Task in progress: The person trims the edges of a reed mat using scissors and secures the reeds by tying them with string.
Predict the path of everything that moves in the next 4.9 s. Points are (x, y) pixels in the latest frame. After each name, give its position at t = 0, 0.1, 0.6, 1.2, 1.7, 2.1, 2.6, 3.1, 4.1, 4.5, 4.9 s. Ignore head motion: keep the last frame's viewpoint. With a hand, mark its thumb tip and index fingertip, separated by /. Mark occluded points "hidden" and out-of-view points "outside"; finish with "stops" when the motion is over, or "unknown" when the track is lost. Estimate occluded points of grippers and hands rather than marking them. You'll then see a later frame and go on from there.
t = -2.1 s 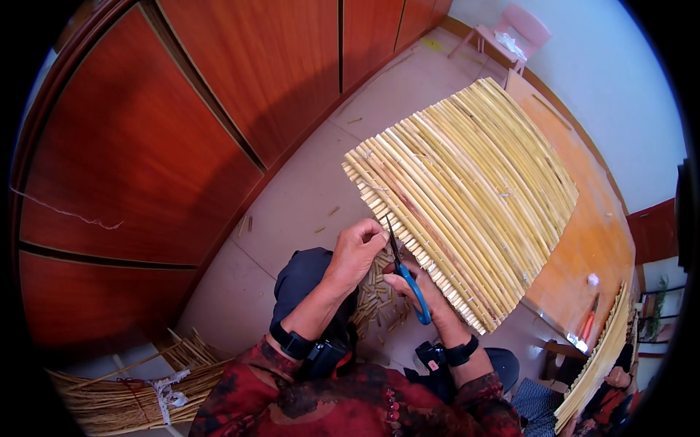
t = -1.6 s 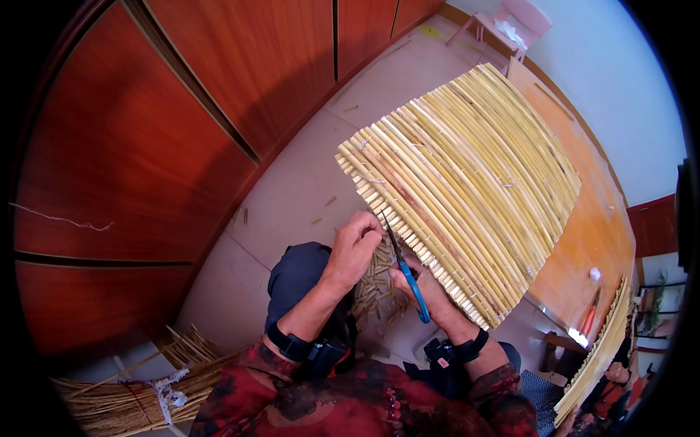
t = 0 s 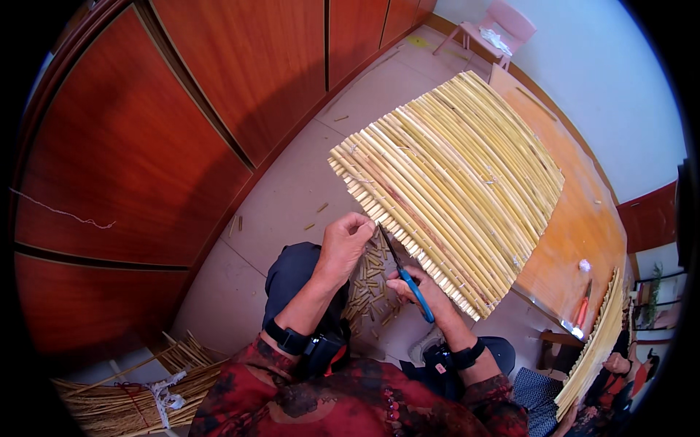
right hand: (389, 284)/(391, 282) (389, 283)/(394, 280) (390, 280)/(399, 277) (390, 284)/(399, 283) (392, 281)/(400, 288) (390, 285)/(401, 289) (395, 286)/(404, 293) (393, 286)/(399, 289) (394, 285)/(404, 291) stops

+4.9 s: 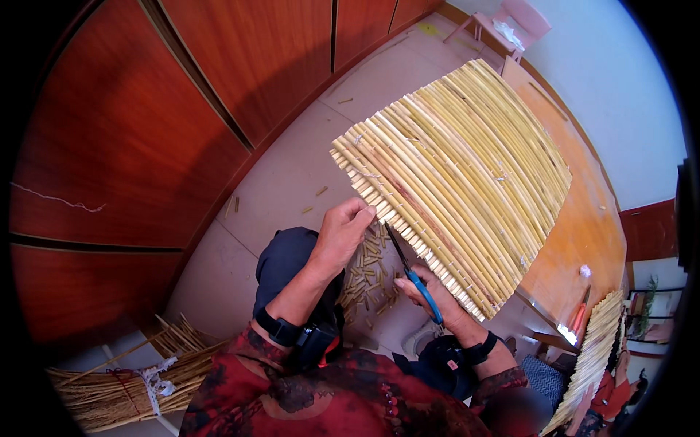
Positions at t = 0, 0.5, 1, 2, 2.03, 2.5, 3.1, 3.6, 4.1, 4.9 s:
blue-handled scissors: (410, 273) (411, 274) (410, 275) (409, 269) (408, 269) (397, 257) (395, 255) (394, 255) (394, 258) (407, 281)
left hand: (374, 207)/(373, 221) (372, 206)/(370, 220) (371, 205)/(374, 220) (379, 220)/(379, 225) stops
right hand: (397, 282)/(410, 289) (398, 283)/(408, 289) (398, 287)/(405, 290) (396, 282)/(397, 277) (396, 282)/(396, 277) (382, 268)/(383, 258) (378, 262)/(379, 251) (378, 265)/(384, 267) (381, 265)/(384, 263) (396, 291)/(394, 293)

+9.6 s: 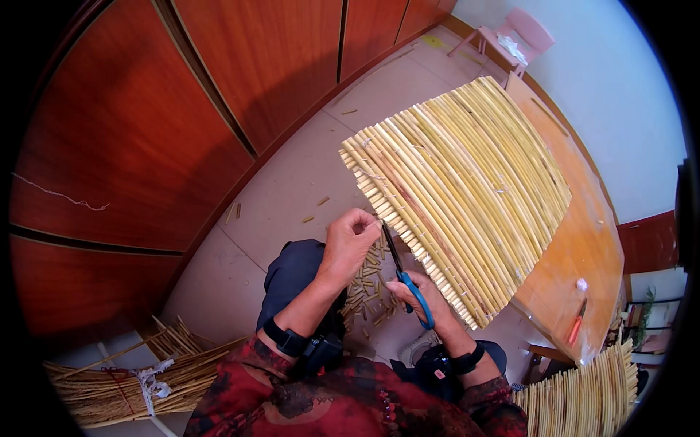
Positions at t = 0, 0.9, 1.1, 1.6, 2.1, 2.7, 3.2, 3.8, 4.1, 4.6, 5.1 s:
left hand: (378, 223)/(377, 228) (362, 216)/(367, 218) (367, 216)/(370, 220) (376, 217)/(376, 221) (375, 219)/(375, 221) (371, 219)/(374, 222) (363, 218)/(370, 221) (365, 218)/(371, 223) (366, 219)/(371, 224) (363, 218)/(370, 221) (357, 215)/(365, 219)

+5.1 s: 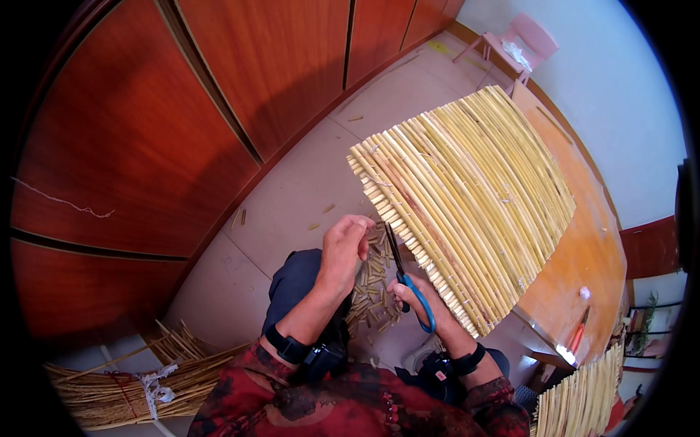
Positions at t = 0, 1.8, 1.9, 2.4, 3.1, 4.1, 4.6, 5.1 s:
blue-handled scissors: (404, 276) (399, 267) (399, 267) (399, 276) (399, 268) (399, 268) (396, 264) (397, 263)
right hand: (394, 287)/(396, 295) (388, 278)/(387, 285) (387, 278)/(388, 285) (384, 290)/(393, 292) (388, 279)/(387, 287) (388, 277)/(390, 285) (384, 274)/(384, 281) (387, 271)/(386, 280)

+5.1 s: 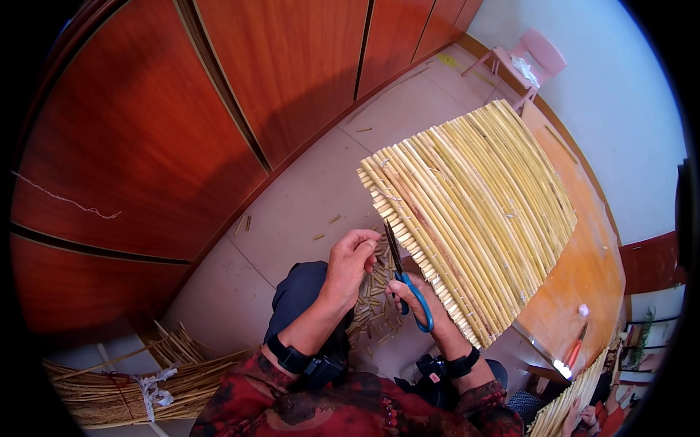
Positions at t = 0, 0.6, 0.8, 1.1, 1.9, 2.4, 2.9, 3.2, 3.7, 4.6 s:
left hand: (373, 242)/(378, 238) (372, 240)/(377, 236) (373, 241)/(379, 237) (375, 243)/(381, 239) (368, 236)/(376, 233) (369, 228)/(380, 231) (371, 232)/(383, 234) (374, 238)/(385, 240) (374, 236)/(385, 237) (402, 266)/(411, 262)

